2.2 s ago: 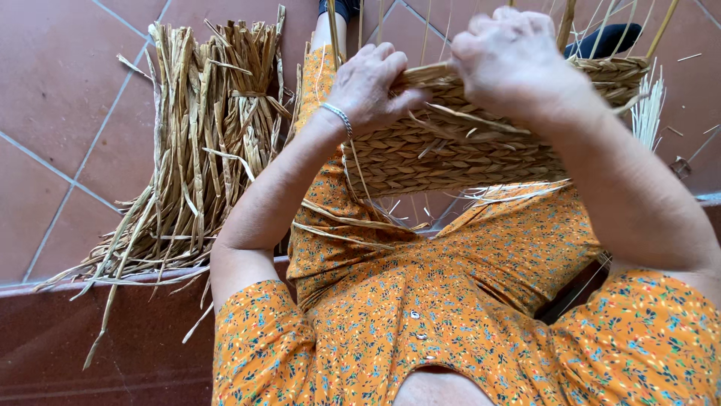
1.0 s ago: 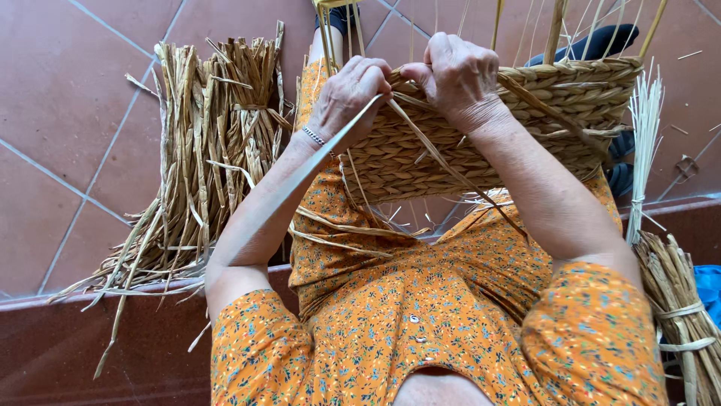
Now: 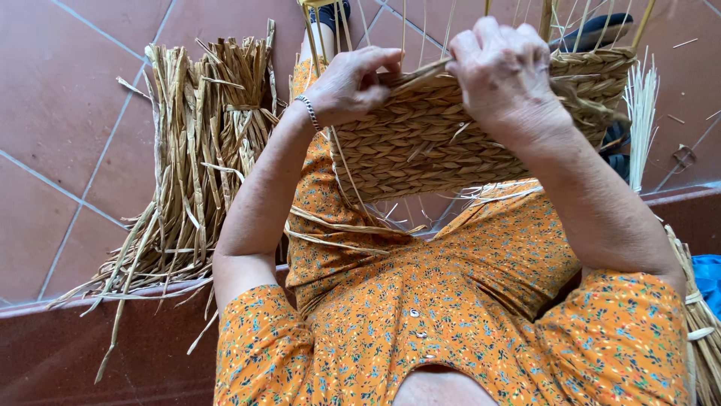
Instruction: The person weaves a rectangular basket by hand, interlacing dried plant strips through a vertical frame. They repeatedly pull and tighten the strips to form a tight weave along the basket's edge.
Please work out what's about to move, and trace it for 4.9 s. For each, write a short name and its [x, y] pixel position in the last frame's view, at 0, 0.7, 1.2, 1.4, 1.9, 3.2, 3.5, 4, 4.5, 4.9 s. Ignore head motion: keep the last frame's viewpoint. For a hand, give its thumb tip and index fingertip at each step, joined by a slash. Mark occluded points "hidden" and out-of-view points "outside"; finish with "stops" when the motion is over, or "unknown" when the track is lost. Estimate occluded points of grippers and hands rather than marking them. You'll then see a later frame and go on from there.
dried plant weaving strands: [426, 74] [442, 64] [427, 75] [428, 72] [436, 79] [427, 82] [439, 73] [454, 66] [463, 54] [440, 80]
left hand: [382, 86]/[400, 59] [402, 61]/[401, 51] [389, 61]/[382, 56] [389, 51]/[375, 20] [403, 58]/[411, 47] [406, 61]/[398, 51] [407, 54]/[406, 15] [410, 65]/[433, 48] [437, 62]/[432, 46] [417, 78]/[419, 71]
right hand: [449, 68]/[460, 61] [455, 58]/[467, 44] [422, 77]/[445, 68] [449, 75]/[464, 61] [464, 89]/[472, 78] [435, 71]/[463, 67] [451, 86]/[476, 61] [471, 73]/[478, 66] [472, 52]/[478, 63] [434, 66]/[456, 54]

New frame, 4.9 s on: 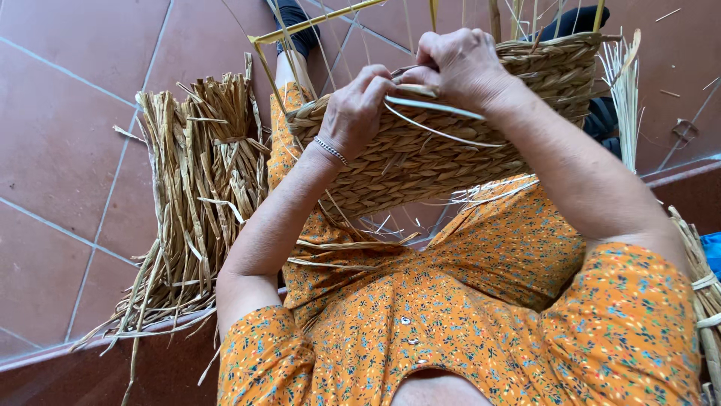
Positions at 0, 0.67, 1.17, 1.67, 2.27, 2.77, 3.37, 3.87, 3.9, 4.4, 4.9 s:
dried plant weaving strands: [411, 90] [424, 85] [426, 78] [438, 73] [430, 69] [436, 89] [444, 41] [418, 25] [417, 24] [435, 13] [471, 58]
left hand: [387, 92]/[387, 85] [389, 59]/[381, 28] [402, 68]/[410, 55] [427, 83]/[413, 70] [404, 69]/[396, 62] [394, 59]/[370, 1] [424, 67]/[419, 64] [417, 62]/[415, 64] [417, 65]/[415, 68] [383, 91]/[388, 69] [285, 107]/[300, 106]
right hand: [404, 77]/[425, 63] [443, 96]/[454, 66] [444, 87]/[452, 66] [449, 58]/[455, 55] [427, 75]/[456, 69] [455, 123]/[469, 87] [496, 11]/outside [435, 33]/[425, 33] [432, 33]/[422, 33] [461, 28]/[454, 19] [488, 8]/[477, 17]

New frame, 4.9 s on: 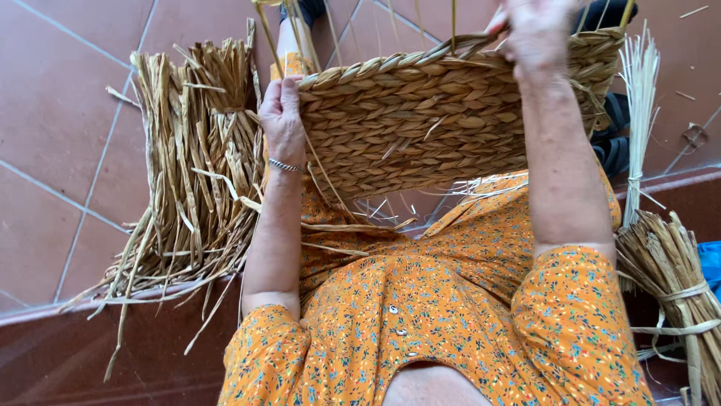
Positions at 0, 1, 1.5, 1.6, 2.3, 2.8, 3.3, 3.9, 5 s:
woven rectangular basket: [445, 118] [416, 100] [415, 111] [419, 107] [423, 115] [423, 115] [423, 115] [423, 115] [416, 118]
dried plant strip: [344, 228] [344, 228] [344, 228] [344, 228] [397, 176] [463, 177] [446, 149] [508, 260] [504, 60]
left hand: [286, 80]/[302, 81] [251, 34]/[274, 54] unknown

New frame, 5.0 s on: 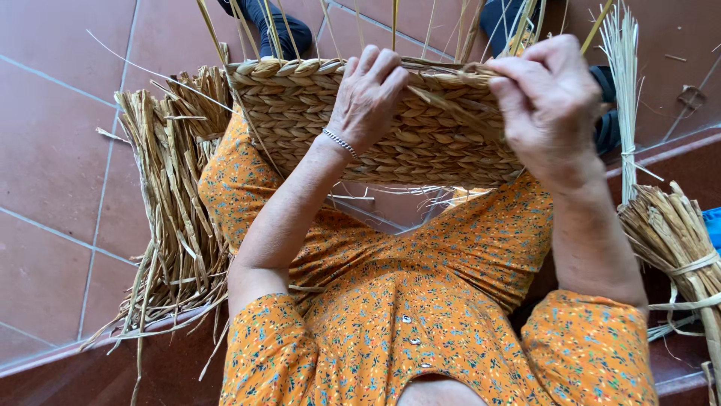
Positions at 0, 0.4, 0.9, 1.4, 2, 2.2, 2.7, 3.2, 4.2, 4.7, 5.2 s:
dried plant strip: [451, 68] [407, 73] [421, 69] [428, 67] [435, 46] [446, 55] [481, 64] [497, 74] hidden hidden hidden
left hand: [397, 90]/[401, 79] [382, 108]/[394, 86] [392, 68]/[405, 52] [398, 74]/[419, 47] [427, 71]/[428, 55] [441, 83]/[419, 71] [407, 63]/[407, 57] [405, 52]/[401, 51] [400, 81]/[401, 75] [396, 93]/[399, 87] [411, 49]/[407, 43]
right hand: [500, 80]/[499, 70] [410, 74]/[416, 70] [437, 95]/[445, 67] [442, 77]/[449, 71] [459, 29]/[468, 18] [472, 52]/[484, 44] [539, 75]/[543, 71] [583, 87]/[591, 84] [434, 60]/[439, 57] [422, 74]/[438, 71] [427, 90]/[457, 81]

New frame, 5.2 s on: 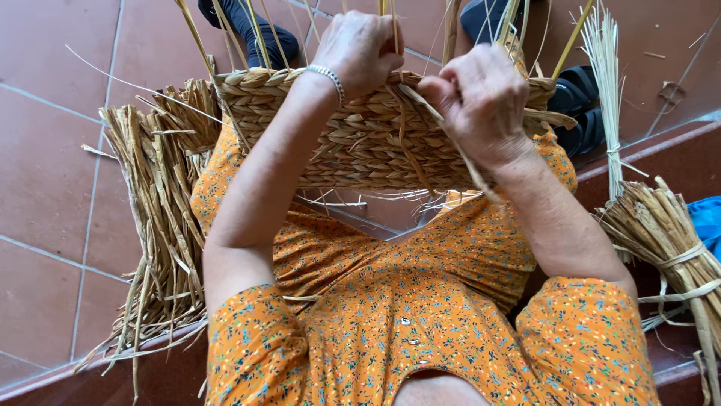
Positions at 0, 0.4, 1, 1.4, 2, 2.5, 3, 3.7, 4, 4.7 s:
left hand: [398, 55]/[393, 50] [402, 51]/[397, 51] [397, 64]/[391, 9] [405, 77]/[421, 57] [415, 87]/[412, 78] [409, 55]/[401, 5] [417, 79]/[437, 53] [419, 53]/[427, 58] [420, 62]/[422, 68] [434, 122]/[458, 105]
right hand: [415, 96]/[445, 86] [421, 99]/[423, 90] [445, 85]/[449, 77] [459, 60]/[458, 64] [434, 71]/[454, 59] [460, 100]/[480, 87] [492, 89]/[497, 80] [487, 74]/[496, 56] [448, 71]/[480, 65] [518, 139]/[538, 105]

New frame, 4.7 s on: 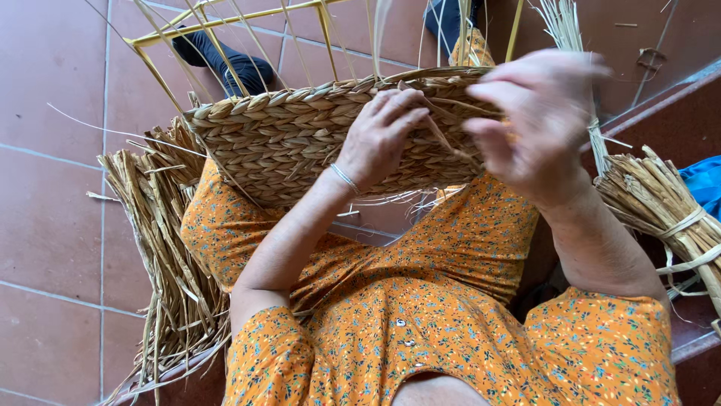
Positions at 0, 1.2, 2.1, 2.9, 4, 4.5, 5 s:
left hand: [405, 125]/[421, 105] [394, 61]/[399, 38] [424, 58]/[421, 50] [410, 56]/[394, 12] [423, 56]/[425, 46] [421, 57]/[414, 51] [435, 51]/[439, 40]
right hand: [474, 131]/[490, 95] [446, 104]/[445, 79] [456, 61]/[460, 54] [453, 89]/[476, 82] [485, 57]/[492, 45] [451, 74]/[473, 68] [466, 105]/[476, 89]

